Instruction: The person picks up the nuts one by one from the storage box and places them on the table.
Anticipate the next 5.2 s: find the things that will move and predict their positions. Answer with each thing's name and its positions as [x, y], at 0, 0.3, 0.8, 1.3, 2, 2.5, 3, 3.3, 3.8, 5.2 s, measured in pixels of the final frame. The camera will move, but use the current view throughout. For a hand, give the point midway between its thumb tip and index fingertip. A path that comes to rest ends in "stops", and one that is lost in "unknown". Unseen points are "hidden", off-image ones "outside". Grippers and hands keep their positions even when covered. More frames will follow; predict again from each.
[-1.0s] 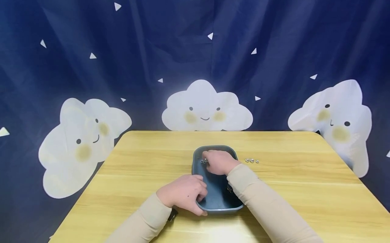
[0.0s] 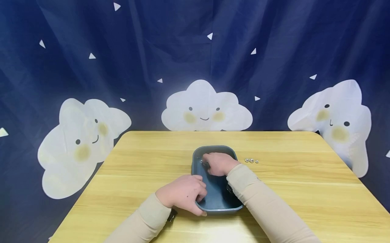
small silver nut: hidden hidden [207, 167] [207, 171] [210, 161] [224, 156] [231, 155] [237, 153] [243, 156] [243, 160]
right hand: [205, 167] [207, 170] [209, 175] [208, 173] [210, 163] [224, 158] [232, 156] [238, 155] [244, 157] [244, 156]

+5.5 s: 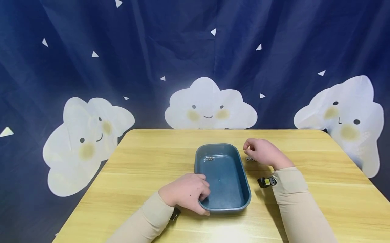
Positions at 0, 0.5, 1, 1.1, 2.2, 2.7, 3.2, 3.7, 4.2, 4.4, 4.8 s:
small silver nut: hidden hidden hidden hidden hidden hidden hidden [214, 166] [214, 167] [214, 164] [220, 159]
right hand: [245, 151] [237, 150] [224, 156] [222, 157] [207, 163] [206, 166] [212, 170] [218, 170] [214, 169] [215, 167] [221, 161]

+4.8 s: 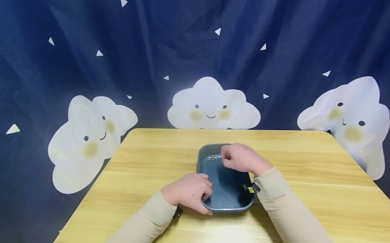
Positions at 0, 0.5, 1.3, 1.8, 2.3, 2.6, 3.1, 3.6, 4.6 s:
small silver nut: [224, 159] [235, 153] [250, 159] [250, 163] [249, 162] [251, 164] [251, 164] hidden hidden
right hand: [224, 161] [236, 154] [252, 160] [252, 164] [251, 163] [251, 160] [247, 156] [236, 157] [213, 159]

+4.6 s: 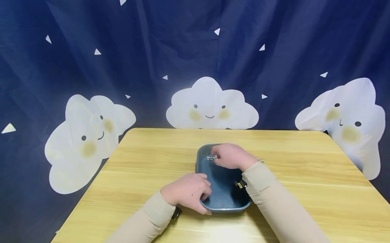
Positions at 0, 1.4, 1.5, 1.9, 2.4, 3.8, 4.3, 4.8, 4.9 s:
small silver nut: hidden hidden hidden hidden [213, 166] [220, 156] [235, 154] [244, 155] [247, 156]
right hand: [212, 159] [211, 167] [212, 168] [213, 169] [214, 169] [220, 157] [235, 155] [246, 156] [248, 156]

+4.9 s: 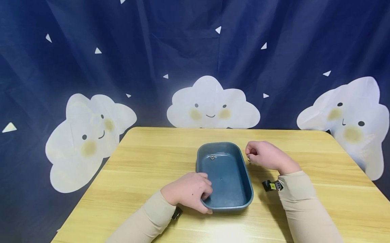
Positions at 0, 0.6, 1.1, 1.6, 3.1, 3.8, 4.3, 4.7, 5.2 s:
small silver nut: [248, 156] [254, 161] [254, 162] [254, 163] hidden hidden hidden hidden hidden
right hand: [249, 156] [255, 161] [255, 164] [255, 163] [232, 158] [214, 161] [214, 160] [215, 161] [221, 164]

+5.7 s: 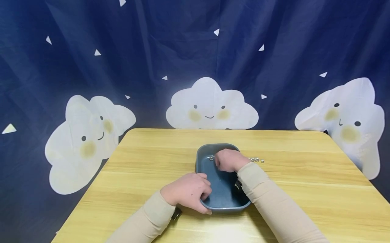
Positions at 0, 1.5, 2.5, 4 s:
small silver nut: [218, 165] [217, 165] [242, 155] [257, 164]
right hand: [222, 166] [219, 168] [243, 156] [257, 166]

